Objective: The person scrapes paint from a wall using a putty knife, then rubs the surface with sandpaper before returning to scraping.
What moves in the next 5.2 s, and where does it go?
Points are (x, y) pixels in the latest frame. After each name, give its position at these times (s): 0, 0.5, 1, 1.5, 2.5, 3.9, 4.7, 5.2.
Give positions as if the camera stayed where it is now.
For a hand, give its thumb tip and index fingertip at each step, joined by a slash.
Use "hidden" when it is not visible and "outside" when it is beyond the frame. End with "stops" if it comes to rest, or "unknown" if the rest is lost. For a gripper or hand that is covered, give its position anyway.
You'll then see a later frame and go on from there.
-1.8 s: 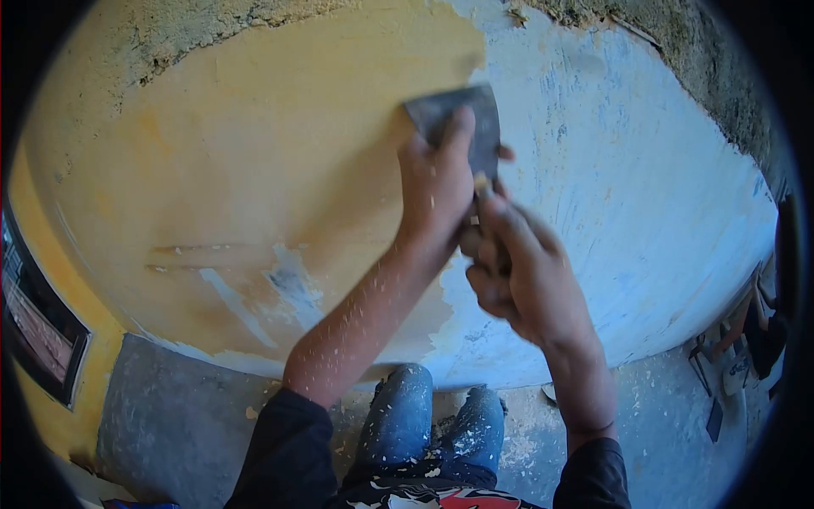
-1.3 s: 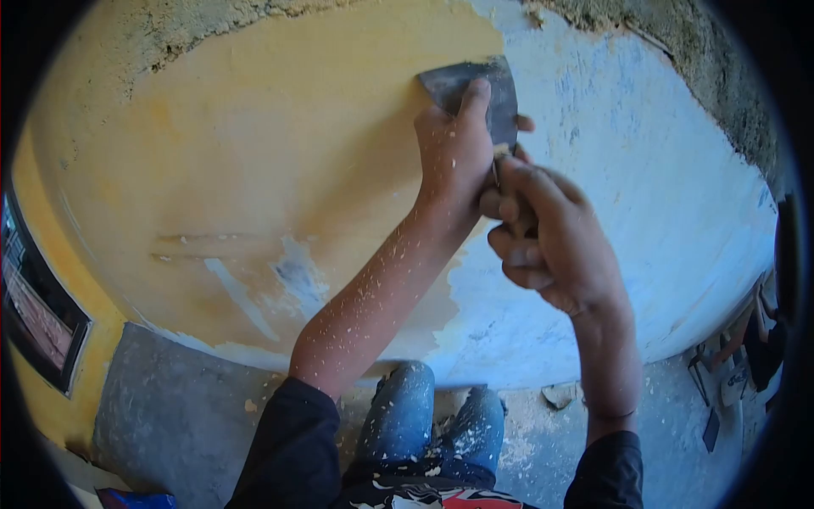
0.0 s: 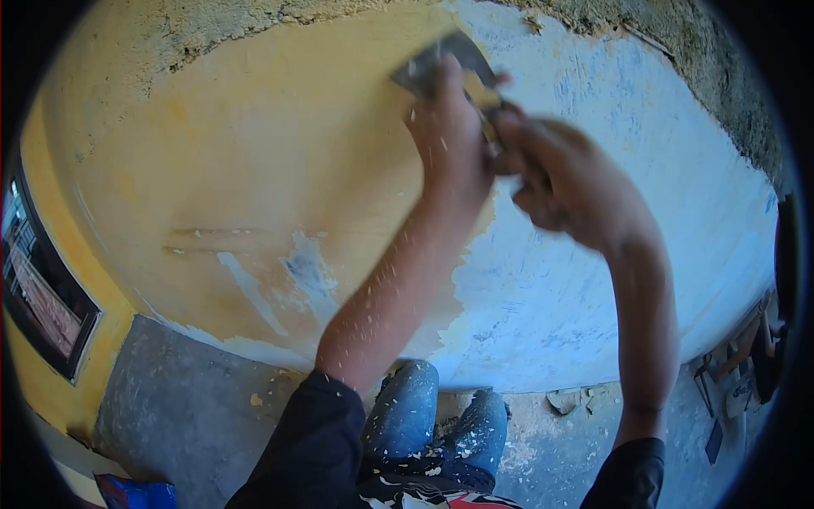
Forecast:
metal putty knife: (460, 79) (466, 282) (460, 254) (469, 236) (479, 251) (473, 337) (433, 298) (433, 319)
left hand: (446, 58)/(482, 72) (464, 270)/(478, 283) (463, 242)/(472, 253) (472, 224)/(484, 238) (477, 231)/(487, 248) (459, 332)/(473, 334) (433, 288)/(444, 296) (434, 308)/(441, 317)
right hand: (507, 156)/(505, 168) (475, 335)/(469, 319) (469, 303)/(468, 288) (485, 290)/(469, 293) (486, 307)/(481, 295) (493, 355)/(496, 348) (438, 336)/(436, 332) (432, 356)/(424, 360)

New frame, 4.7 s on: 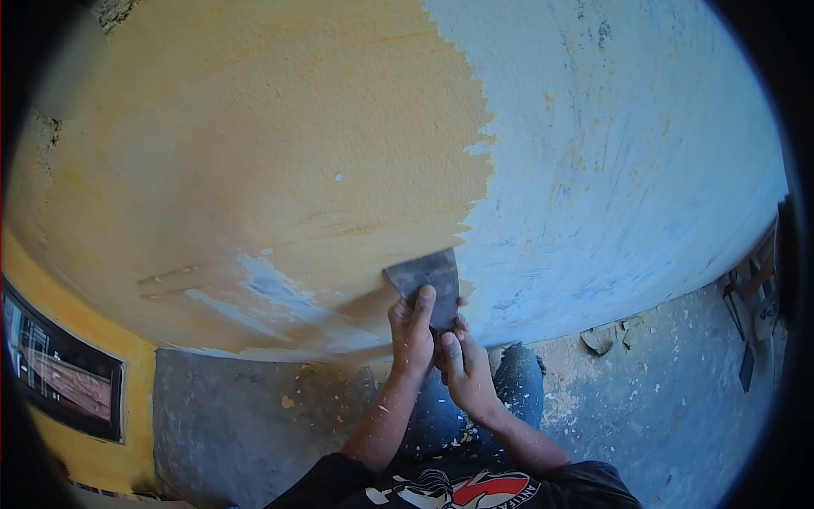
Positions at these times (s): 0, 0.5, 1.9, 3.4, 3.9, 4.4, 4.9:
metal putty knife: (431, 290) (437, 311) (439, 289) (442, 195) (462, 249) (467, 242) (468, 239)
left hand: (426, 283)/(445, 285) (434, 303)/(447, 308) (439, 280)/(454, 287) (447, 161)/(470, 181) (464, 232)/(481, 243) (467, 221)/(488, 237) (467, 227)/(489, 237)
right hand: (447, 337)/(444, 325) (445, 357)/(437, 358) (452, 338)/(451, 316) (462, 283)/(442, 266) (477, 310)/(455, 314) (489, 298)/(469, 305) (487, 323)/(466, 315)

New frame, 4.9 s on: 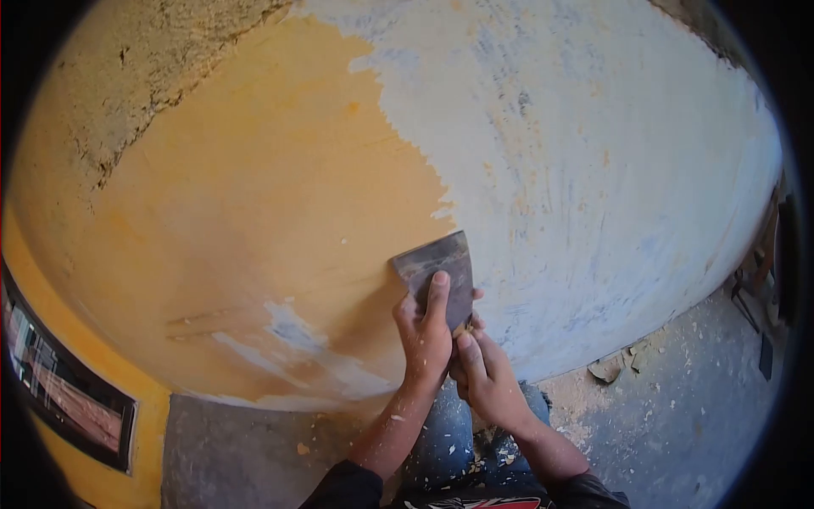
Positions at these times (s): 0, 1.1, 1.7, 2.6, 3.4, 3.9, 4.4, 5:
metal putty knife: (443, 281) (425, 406) (428, 424) (429, 424) (422, 419) (428, 419) (433, 416) (427, 423)
sheet of sandpaper: hidden (525, 416) (495, 434) (529, 308) (556, 141) (568, 93) (514, 192) (554, 202)
left hand: (438, 271)/(459, 278) (425, 392)/(430, 398) (426, 403)/(439, 418) (435, 405)/(445, 414) (423, 414)/(439, 417) (423, 405)/(437, 416) (423, 397)/(438, 409) (416, 412)/(434, 423)
right hand: (464, 345)/(450, 343) (578, 417)/(585, 408) (504, 429)/(510, 425) (501, 325)/(517, 296) (495, 203)/(507, 149) (517, 140)/(523, 78) (515, 282)/(518, 252) (526, 232)/(533, 195)

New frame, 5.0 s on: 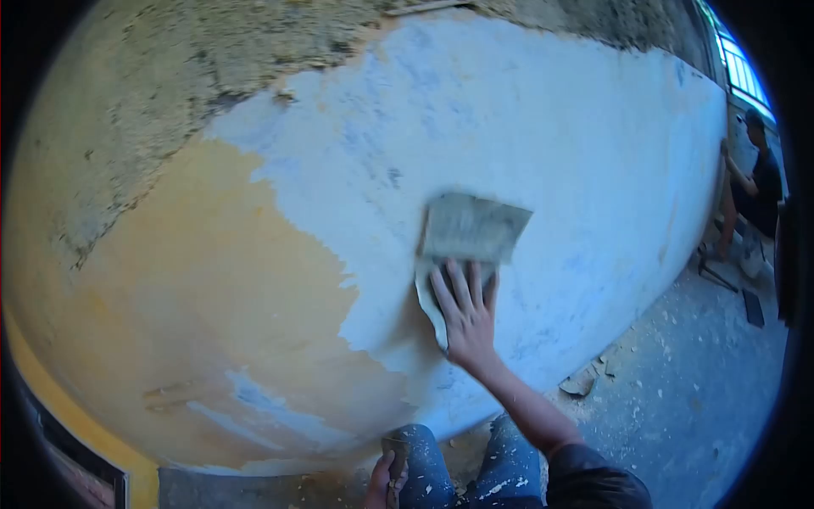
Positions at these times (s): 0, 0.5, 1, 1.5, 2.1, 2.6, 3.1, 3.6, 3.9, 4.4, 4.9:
sheet of sandpaper: (466, 248) (527, 162) (547, 263) (466, 358) (499, 372) (505, 391) (482, 399) (620, 431) (497, 374) (536, 329) (517, 282)
left hand: (383, 459)/(402, 466) (380, 445)/(399, 453) (384, 454)/(401, 468) (381, 447)/(398, 455) (380, 449)/(393, 451) stops
right hand: (440, 282)/(438, 249) (488, 225)/(500, 177) (501, 297)/(512, 271) (446, 366)/(455, 340) (483, 371)/(507, 362) (494, 384)/(487, 384) (496, 386)/(481, 386) (619, 416)/(615, 415) (491, 379)/(493, 381) (494, 341)/(499, 331) (461, 317)/(470, 298)

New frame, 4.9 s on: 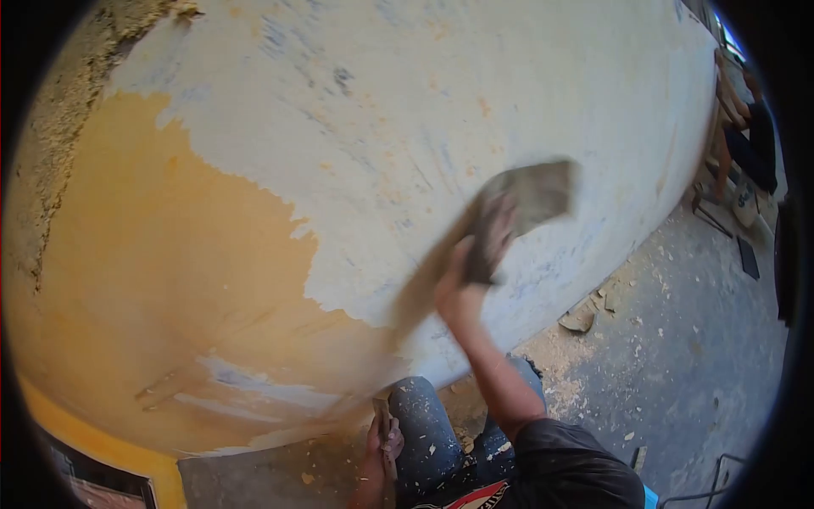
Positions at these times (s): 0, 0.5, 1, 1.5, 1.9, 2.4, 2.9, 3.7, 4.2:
metal putty knife: (384, 433) (383, 432) (402, 424) (460, 363) (456, 380) (449, 366) (451, 363) (455, 358) (446, 360)
sheet of sandpaper: (515, 210) (427, 230) (596, 401) (580, 433) stops
left hand: (374, 414)/(388, 418) (373, 421)/(389, 433) (393, 409)/(410, 416) (457, 361)/(464, 355) (452, 378)/(462, 374) (447, 363)/(455, 359) (449, 361)/(456, 358) (451, 357)/(461, 356) (442, 359)/(455, 355)
right hand: (452, 256)/(460, 232) (369, 305)/(365, 254) (587, 402)/(597, 394) (469, 398)/(463, 394) (465, 392)/(468, 406) (460, 377)/(457, 389) (460, 377)/(459, 389) (464, 373)/(464, 386) (462, 371)/(467, 388)

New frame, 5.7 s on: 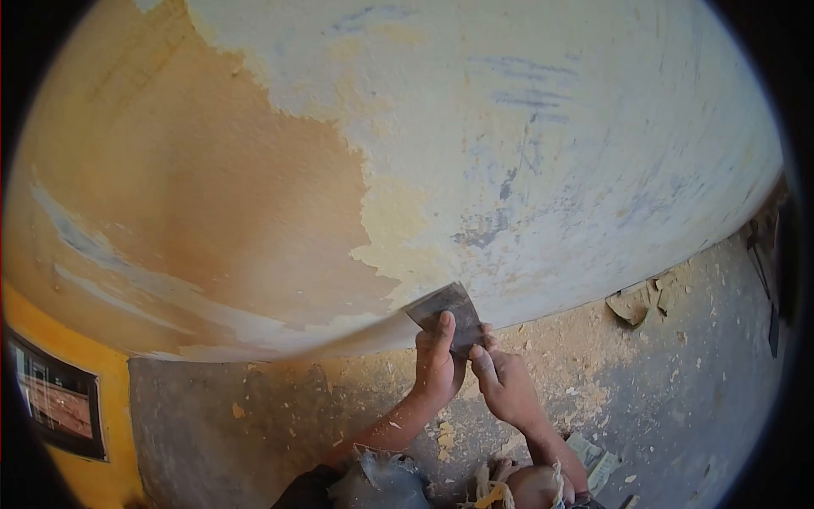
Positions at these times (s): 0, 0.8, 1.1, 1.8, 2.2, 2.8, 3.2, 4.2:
metal putty knife: (453, 321) (434, 310) (438, 315) (407, 358) (394, 341) (384, 335) (396, 339) (365, 343)
left hand: (442, 311)/(470, 314) (417, 303)/(445, 304) (428, 307)/(454, 311) (397, 348)/(417, 350) (389, 331)/(403, 335) (379, 332)/(396, 332) (393, 333)/(405, 334) (359, 338)/(372, 336)
right hand: (476, 350)/(479, 373) (460, 343)/(457, 352) (461, 346)/(460, 372) (423, 381)/(423, 401) (404, 363)/(404, 385) (392, 358)/(394, 374) (402, 355)/(405, 376) (376, 362)/(378, 383)

